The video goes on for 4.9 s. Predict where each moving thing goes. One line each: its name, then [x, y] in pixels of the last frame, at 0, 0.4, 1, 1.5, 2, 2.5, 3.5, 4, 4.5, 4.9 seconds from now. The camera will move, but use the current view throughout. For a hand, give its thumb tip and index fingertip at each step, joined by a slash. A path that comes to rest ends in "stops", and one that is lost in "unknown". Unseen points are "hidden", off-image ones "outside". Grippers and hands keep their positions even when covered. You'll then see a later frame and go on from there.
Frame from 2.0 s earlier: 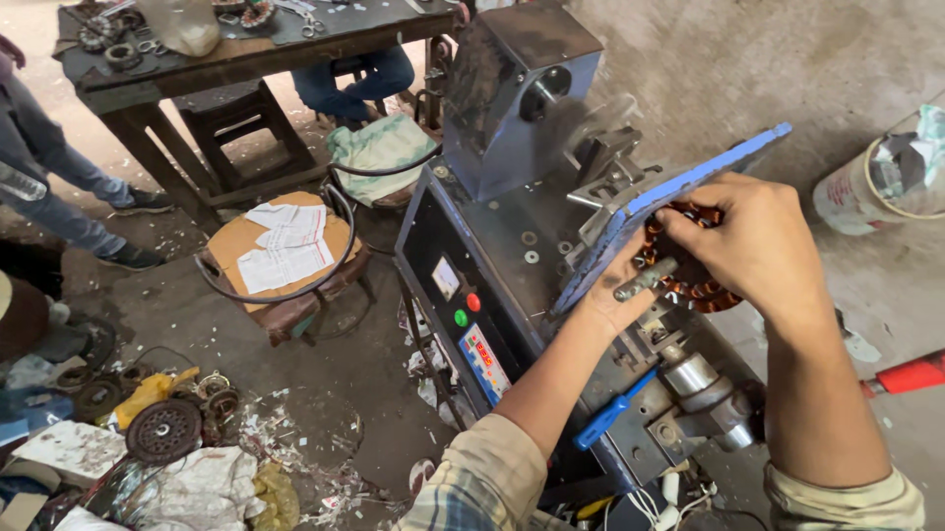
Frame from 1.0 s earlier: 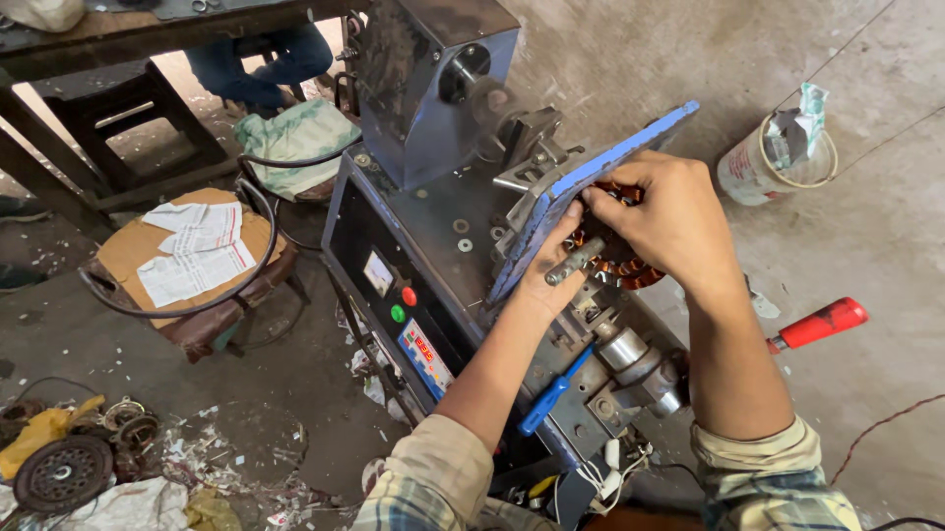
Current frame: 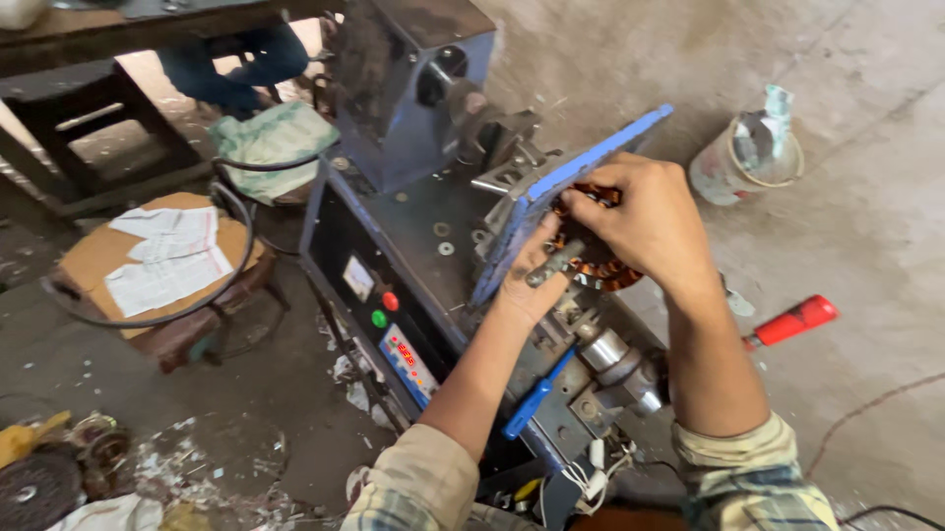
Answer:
left hand: [540, 241]/[556, 207] [550, 216]/[569, 197] [554, 204]/[564, 191] [559, 201]/[567, 188] [568, 215]/[574, 197] [549, 215]/[569, 185] [552, 213]/[563, 192] [554, 206]/[560, 190] [556, 205]/[572, 192] [551, 211]/[563, 194]

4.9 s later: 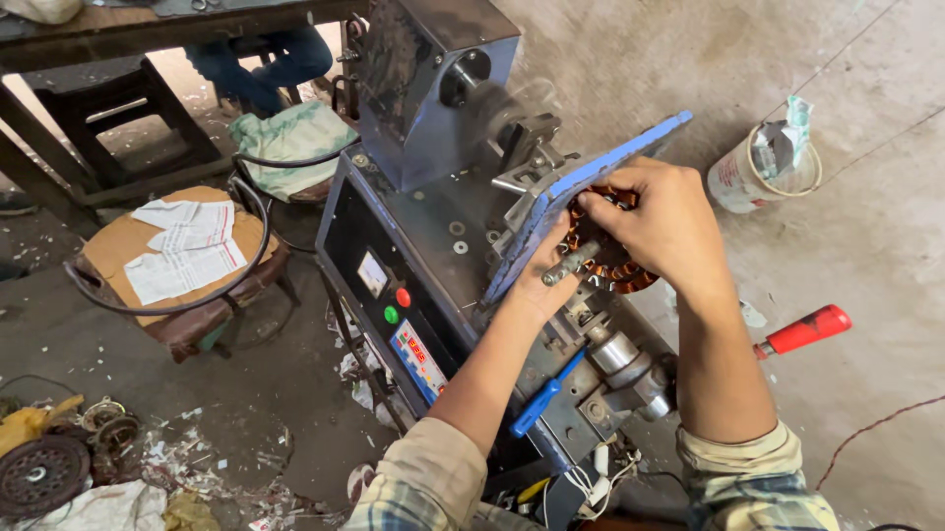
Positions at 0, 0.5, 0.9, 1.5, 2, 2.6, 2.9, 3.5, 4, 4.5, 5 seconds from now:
copper-wound stator with shaft: [614, 242] [613, 241] [611, 240] [613, 242] [611, 242] [612, 241] [612, 241] [614, 240] [602, 239] [597, 240] [593, 245]
left hand: [567, 214]/[579, 198] [568, 218]/[576, 198] [571, 210]/[581, 198] [577, 222]/[585, 203] [569, 212]/[575, 197] [574, 220]/[585, 201] [571, 212]/[582, 197] [562, 219]/[577, 203] [499, 315]/[522, 315] [397, 190]/[401, 180] [491, 152]/[517, 137]

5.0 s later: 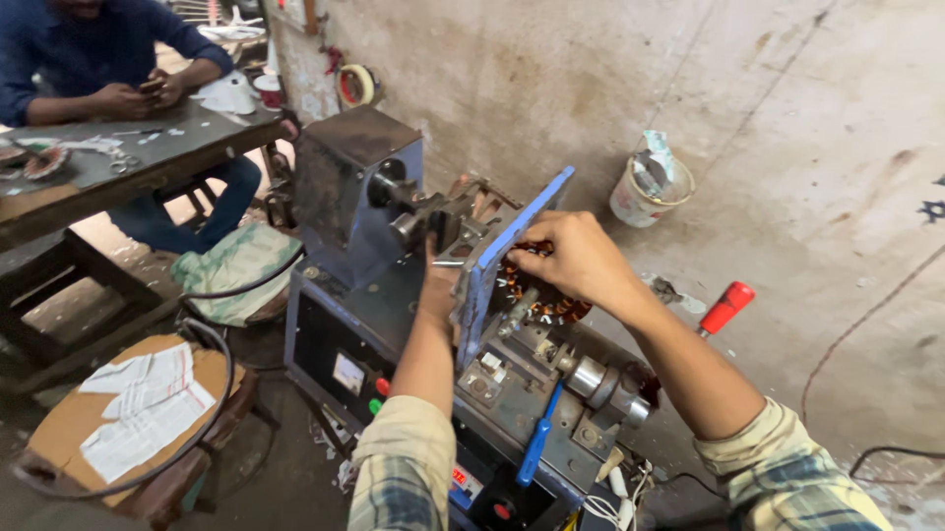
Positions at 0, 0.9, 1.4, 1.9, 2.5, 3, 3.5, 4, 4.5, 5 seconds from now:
copper-wound stator with shaft: [543, 285] [548, 284] [546, 284] [547, 294] [554, 296] stops
bent metal winding arm: [470, 189] [392, 227] stops
left hand: [434, 229]/[452, 209] [418, 316]/[406, 301] [541, 310]/[488, 271] [558, 305]/[510, 267] [553, 321]/[529, 276] [555, 319]/[519, 279] [554, 319]/[519, 280] [554, 319]/[518, 276] [552, 319]/[518, 270] [551, 319]/[527, 275]
right hand: [516, 258]/[510, 237] [522, 256]/[517, 238] [524, 254]/[520, 236] [544, 278]/[534, 242] [555, 299]/[565, 250] [555, 302]/[564, 253] [554, 300]/[559, 254] [550, 299]/[541, 275] [551, 298]/[562, 249] [546, 300]/[545, 272]

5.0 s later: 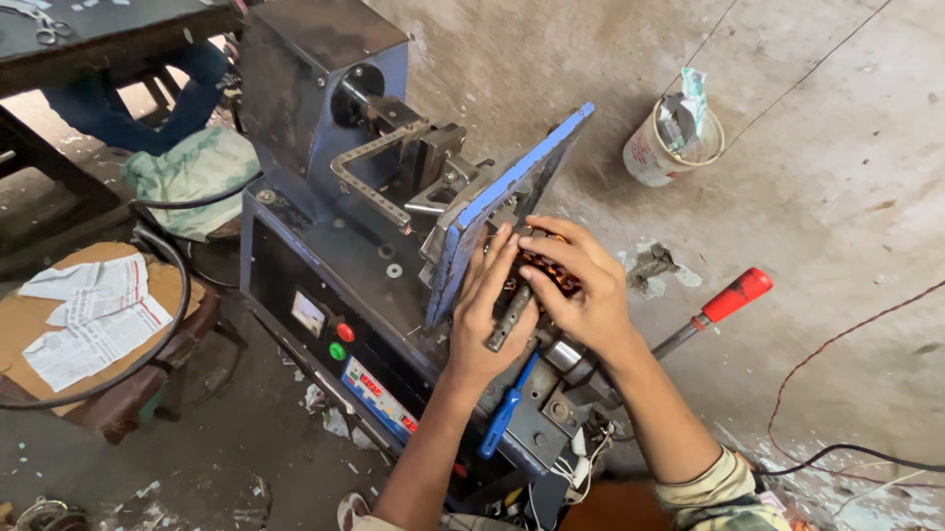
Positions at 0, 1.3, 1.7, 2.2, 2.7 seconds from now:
copper-wound stator with shaft: [537, 271] [539, 241] stops
left hand: [530, 291]/[508, 238] [481, 248]/[495, 205] [482, 225]/[497, 201] [349, 361]/[352, 348] [339, 368]/[336, 353]
right hand: [527, 269]/[530, 237] [519, 225]/[518, 189] [517, 224]/[513, 187] [514, 223]/[510, 189] [518, 221]/[517, 187]

